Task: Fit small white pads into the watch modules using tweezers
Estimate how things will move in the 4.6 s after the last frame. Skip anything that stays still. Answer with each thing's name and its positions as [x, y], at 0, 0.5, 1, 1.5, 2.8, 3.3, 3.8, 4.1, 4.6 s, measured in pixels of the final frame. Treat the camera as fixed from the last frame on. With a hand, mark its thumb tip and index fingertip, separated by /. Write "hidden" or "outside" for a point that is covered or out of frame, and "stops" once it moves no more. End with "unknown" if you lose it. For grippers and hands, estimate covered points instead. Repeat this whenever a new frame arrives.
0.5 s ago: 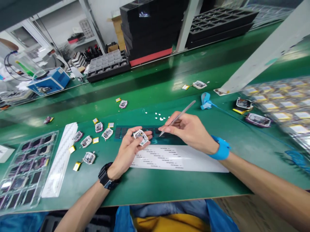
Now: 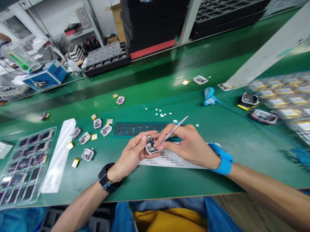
metal tweezers: [170, 133] [169, 135] [178, 131] [179, 132] [180, 115] [183, 112] [177, 106] [153, 127] [155, 132]
white watch module with yellow battery: [151, 145] [151, 144] [149, 141] [147, 141] hidden [74, 100] stops
purple watch module with yellow battery: [120, 101] [120, 101] [120, 101] [120, 101] [120, 101] [101, 98] hidden [142, 149] [140, 145]
left hand: [150, 134]/[158, 132] [151, 135]/[158, 133] [158, 152]/[157, 131] [157, 153]/[156, 130] [94, 95]/[91, 93] [113, 103]/[107, 98] [124, 114]/[121, 109] [149, 138]/[143, 133] [143, 141]/[145, 139]
right hand: [154, 143]/[158, 144] [154, 143]/[157, 146] [157, 144]/[160, 141] [159, 145]/[163, 144] [162, 122]/[167, 123] [166, 120]/[169, 123] [166, 112]/[161, 116] [145, 129]/[140, 130] [150, 137]/[150, 141]

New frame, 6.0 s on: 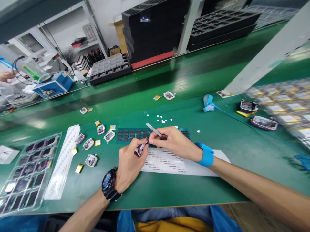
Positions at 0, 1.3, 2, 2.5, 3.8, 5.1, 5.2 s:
metal tweezers: [157, 133] [154, 150] [154, 148] [158, 137] [158, 149] [207, 142] [206, 143]
purple watch module with yellow battery: [141, 150] [144, 147] [144, 148] [145, 150] [145, 147] [150, 149] [149, 149]
left hand: [146, 145]/[146, 144] [151, 145]/[149, 143] [150, 147]/[150, 145] [149, 147]/[150, 148] [152, 146]/[151, 141] [158, 145]/[148, 142] [157, 145]/[148, 142]
right hand: [149, 140]/[151, 145] [156, 142]/[150, 145] [152, 144]/[149, 147] [151, 145]/[150, 146] [151, 144]/[150, 148] [188, 150]/[191, 150] [187, 150]/[190, 150]

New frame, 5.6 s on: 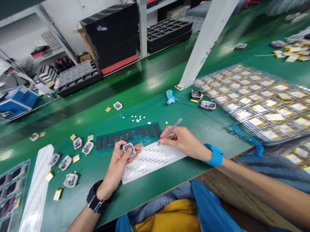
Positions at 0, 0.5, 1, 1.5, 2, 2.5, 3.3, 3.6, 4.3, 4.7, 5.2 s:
metal tweezers: [170, 131] [144, 127] [142, 135] [142, 136] [142, 137] [144, 126] [146, 125] [148, 123] [143, 122] [131, 124] [132, 133]
purple watch module with yellow battery: [129, 150] [121, 146] [115, 148] [115, 149] [116, 149] [119, 146] [118, 147] [111, 145] [118, 142] [121, 146] [122, 150]
left hand: [134, 145]/[126, 145] [123, 144]/[121, 135] [122, 152]/[109, 144] [122, 152]/[110, 145] [120, 147]/[111, 144] [124, 147]/[119, 136] [126, 149]/[118, 139] [118, 144]/[110, 137] [122, 143]/[117, 136] [122, 142]/[121, 136] [117, 141]/[126, 136]
right hand: [157, 142]/[161, 140] [130, 139]/[137, 136] [122, 144]/[132, 142] [122, 145]/[131, 143] [122, 144]/[130, 144] [125, 135]/[134, 133] [134, 136]/[139, 134] [136, 131]/[138, 130] [136, 134]/[141, 132] [122, 140]/[127, 137] [123, 148]/[125, 147]

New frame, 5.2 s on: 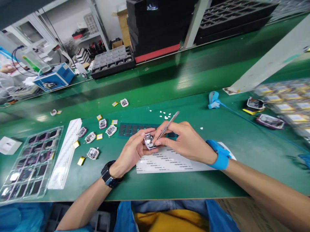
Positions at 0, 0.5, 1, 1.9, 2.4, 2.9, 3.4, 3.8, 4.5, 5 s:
metal tweezers: [166, 128] [172, 128] [176, 126] [181, 138] [174, 119] [169, 127] [165, 122] [165, 119] [165, 118] [172, 124]
purple watch module with yellow battery: [150, 141] [150, 139] [150, 139] [148, 137] [146, 135] [148, 139] [147, 134] [120, 95] [117, 97] [117, 97]
white watch module with yellow battery: [124, 102] [124, 102] [124, 102] [124, 102] [124, 102] [124, 102] [124, 102] [115, 104] [107, 106] [133, 115]
left hand: [147, 131]/[155, 129] [156, 149]/[155, 129] [155, 149]/[154, 129] [153, 148]/[152, 128] [153, 142]/[149, 127] [156, 144]/[151, 130] [154, 137]/[150, 124] [125, 97]/[121, 92] [108, 107]/[107, 101] [135, 112]/[130, 107]
right hand: [153, 140]/[154, 140] [155, 139]/[157, 138] [158, 140]/[162, 136] [160, 144]/[159, 148] [164, 126]/[162, 133] [158, 132]/[159, 134] [158, 128]/[158, 128] [160, 121]/[162, 127] [162, 121]/[161, 126] [163, 125]/[161, 127]

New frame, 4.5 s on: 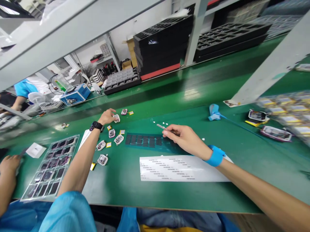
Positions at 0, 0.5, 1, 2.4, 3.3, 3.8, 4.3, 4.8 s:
metal tweezers: [166, 130] [172, 134] [169, 150] [167, 154] [168, 149] [168, 139] [169, 138] [168, 146]
white watch module with yellow battery: [116, 118] [137, 126] [152, 146] [153, 148] [152, 144] [151, 145] [152, 147] [155, 147]
left hand: [118, 118]/[117, 114] [139, 124]/[136, 119] [157, 148]/[154, 143] [156, 149]/[156, 146] [158, 147]/[154, 146] [156, 144]/[153, 146] [158, 149]/[154, 150] [156, 144]/[156, 146]
right hand: [163, 132]/[164, 137] [163, 135]/[163, 137] [161, 144]/[155, 146] [170, 140]/[160, 146] [160, 143]/[157, 146] [155, 143]/[155, 143] [157, 148]/[160, 151] [158, 145]/[156, 147]

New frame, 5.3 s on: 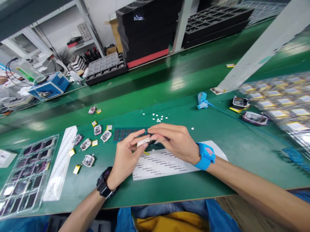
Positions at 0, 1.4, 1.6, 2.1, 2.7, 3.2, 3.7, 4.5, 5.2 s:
metal tweezers: [160, 142] [160, 127] [163, 124] [164, 131] [163, 132] [163, 128] [162, 130] [171, 136] [180, 146]
white watch module with yellow battery: [144, 142] [132, 131] [133, 132] [144, 136] [145, 137] [146, 138] [145, 137] [144, 137] [145, 140]
left hand: [149, 143]/[147, 135] [135, 131]/[133, 124] [133, 129]/[134, 124] [142, 133]/[144, 128] [143, 134]/[145, 128] [144, 135]/[146, 129] [148, 141]/[146, 128] [148, 142]/[145, 128] [152, 149]/[147, 129]
right hand: [153, 134]/[149, 138] [151, 137]/[154, 137] [151, 134]/[155, 133] [149, 136]/[150, 140] [149, 137]/[148, 143] [148, 137]/[149, 138] [148, 137]/[149, 140] [153, 142]/[151, 142] [155, 149]/[157, 153]

